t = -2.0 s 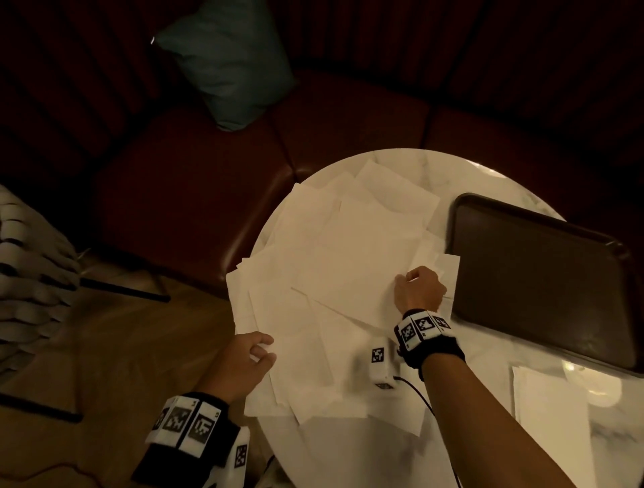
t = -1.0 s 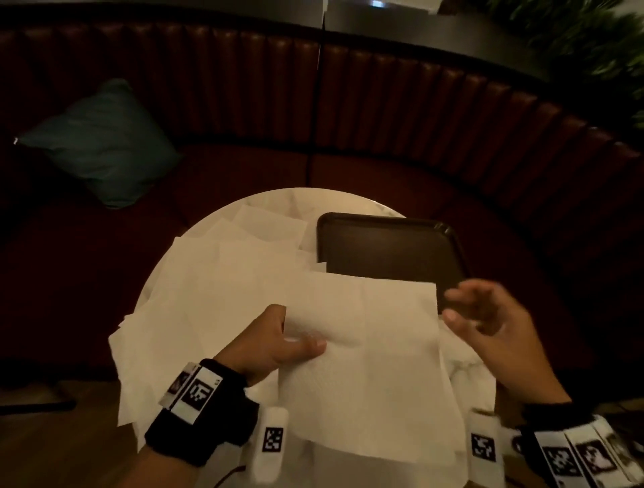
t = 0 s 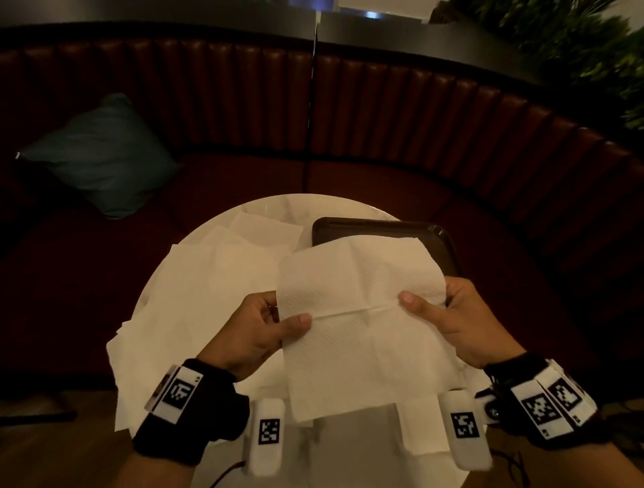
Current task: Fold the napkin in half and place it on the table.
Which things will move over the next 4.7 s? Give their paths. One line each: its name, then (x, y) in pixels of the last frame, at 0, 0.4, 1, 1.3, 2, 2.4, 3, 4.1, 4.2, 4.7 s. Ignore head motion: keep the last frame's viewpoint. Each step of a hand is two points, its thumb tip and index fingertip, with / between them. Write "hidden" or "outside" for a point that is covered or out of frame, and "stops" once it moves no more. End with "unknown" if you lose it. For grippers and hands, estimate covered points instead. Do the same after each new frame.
white paper napkin: (366, 322) (355, 319) (359, 351) (381, 412) (422, 395) (418, 367) stops
white paper napkin: hidden hidden hidden hidden hidden hidden (240, 302) (276, 288) (279, 301) (300, 318)
left hand: (315, 325)/(318, 300) (302, 307)/(314, 295) (283, 295)/(300, 309) (347, 352)/(346, 350) (402, 348)/(407, 352) (356, 359)/(358, 356) (165, 427)/(165, 420) (237, 308)/(240, 295) (239, 311)/(240, 288) (262, 319)/(243, 261)
right hand: (407, 299)/(395, 289) (409, 316)/(398, 299) (429, 335)/(422, 337) (426, 427)/(428, 425) (445, 440)/(446, 427) (429, 412)/(429, 399) (214, 323)/(244, 297) (299, 291)/(300, 279) (313, 296)/(317, 283) (358, 313)/(366, 262)

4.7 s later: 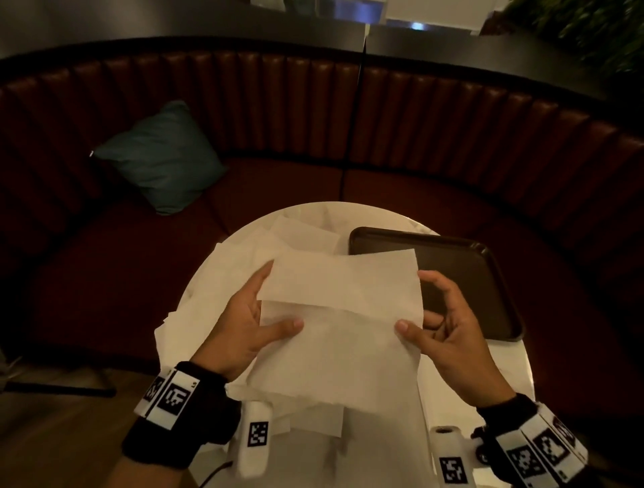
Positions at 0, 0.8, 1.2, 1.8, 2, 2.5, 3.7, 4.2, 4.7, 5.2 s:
white paper napkin: (340, 327) (339, 334) (355, 309) (445, 391) (479, 416) (481, 410) (393, 379) stops
white paper napkin: hidden hidden hidden hidden hidden hidden (279, 339) (280, 336) (322, 347) (383, 355)
left hand: (306, 325)/(291, 266) (300, 300)/(297, 282) (308, 277)/(307, 283) (391, 360)/(384, 348) (433, 361)/(430, 356) (436, 373)/(431, 362) (223, 406)/(227, 377) (226, 391)/(226, 371) (287, 314)/(281, 284) (347, 319)/(340, 307)
right hand: (403, 328)/(413, 277) (399, 311)/(397, 296) (415, 290)/(414, 289) (469, 415)/(465, 414) (480, 472)/outside (474, 460)/(485, 483) (283, 337)/(311, 315) (313, 325)/(318, 329) (359, 305)/(353, 302) (432, 335)/(436, 317)

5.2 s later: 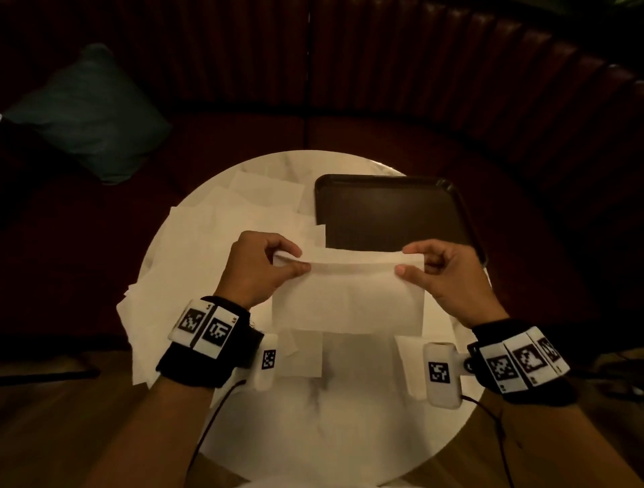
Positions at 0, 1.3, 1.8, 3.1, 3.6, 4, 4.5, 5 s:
white paper napkin: (348, 294) (447, 346) (450, 337) (358, 298) stops
left hand: (311, 265)/(302, 254) (415, 294)/(413, 293) (412, 295)/(427, 297) (211, 369)/(207, 337) (210, 369)/(208, 337) (211, 371)/(209, 338) (212, 370)/(210, 339) (217, 334)/(207, 310)
right hand: (397, 269)/(400, 252) (466, 388)/(468, 398) (454, 388)/(454, 397) (267, 287)/(313, 283) (268, 292)/(310, 270) (279, 290)/(311, 265) (284, 278)/(301, 249) (294, 220)/(290, 219)

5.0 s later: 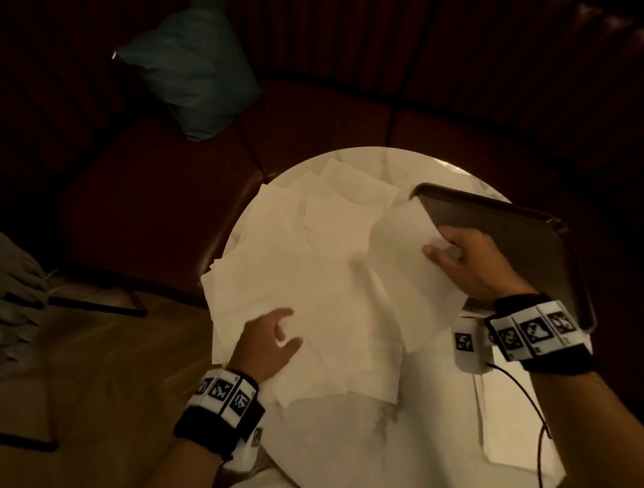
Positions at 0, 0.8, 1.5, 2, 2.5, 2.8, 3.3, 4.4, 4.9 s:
white paper napkin: (416, 274) (416, 300) (486, 371) (565, 418) (621, 431) (598, 416) (604, 486) stops
white paper napkin: hidden hidden hidden hidden hidden hidden hidden (353, 263) (377, 290)
left hand: (302, 337)/(292, 307) (372, 274)/(368, 256) (372, 291)/(390, 295) (445, 327)/(445, 323) (512, 358)/(520, 347) (501, 363)/(495, 348) (327, 369)/(331, 362) (266, 373)/(265, 346) (283, 374)/(281, 354)
right hand: (424, 245)/(417, 240) (449, 313)/(435, 295) (502, 329)/(513, 345) (539, 386)/(546, 390) (537, 467)/(546, 465) (527, 451)/(527, 440) (391, 336)/(400, 322) (312, 295)/(331, 284) (397, 256)/(396, 259)

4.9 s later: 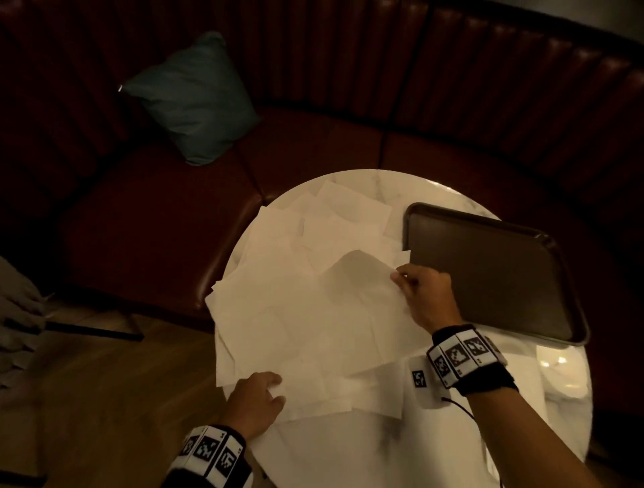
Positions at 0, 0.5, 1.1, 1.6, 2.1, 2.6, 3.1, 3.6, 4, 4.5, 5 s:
white paper napkin: (374, 307) (428, 355) (437, 322) (453, 357) (474, 377) (520, 420) (517, 390) stops
white paper napkin: hidden hidden hidden hidden hidden hidden hidden (296, 289) (296, 289) (286, 288) (335, 284)
left hand: (284, 394)/(282, 374) (404, 321)/(404, 313) (406, 324)/(405, 297) (384, 302)/(398, 315) (429, 322)/(438, 315) (499, 366)/(511, 352) (465, 369)/(476, 350) (266, 351)/(272, 344) (248, 345)/(253, 336) (252, 355)/(256, 338) (310, 297)/(296, 285)
right hand: (392, 273)/(391, 276) (473, 296)/(460, 299) (501, 339)/(485, 332) (524, 347)/(540, 367) (549, 380)/(547, 381) (545, 480)/(544, 465) (531, 459)/(538, 451) (317, 301)/(347, 276) (322, 303)/(354, 288) (288, 284)/(300, 282) (373, 264)/(370, 264)

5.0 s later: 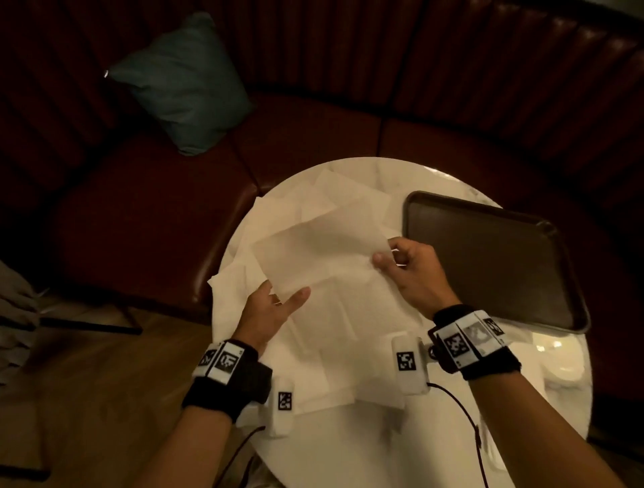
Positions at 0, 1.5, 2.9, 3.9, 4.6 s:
white paper napkin: (334, 277) (556, 403) (512, 399) stops
white paper napkin: hidden hidden (298, 293) (305, 296) (312, 298)
left hand: (309, 290)/(294, 278) (527, 335)/(528, 333) (267, 339)/(271, 332) (275, 365)/(288, 339) (300, 350)/(297, 329)
right hand: (373, 255)/(370, 256) (578, 447)/(586, 444) (322, 314)/(349, 289) (340, 313)/(342, 327) (355, 326)/(356, 335)

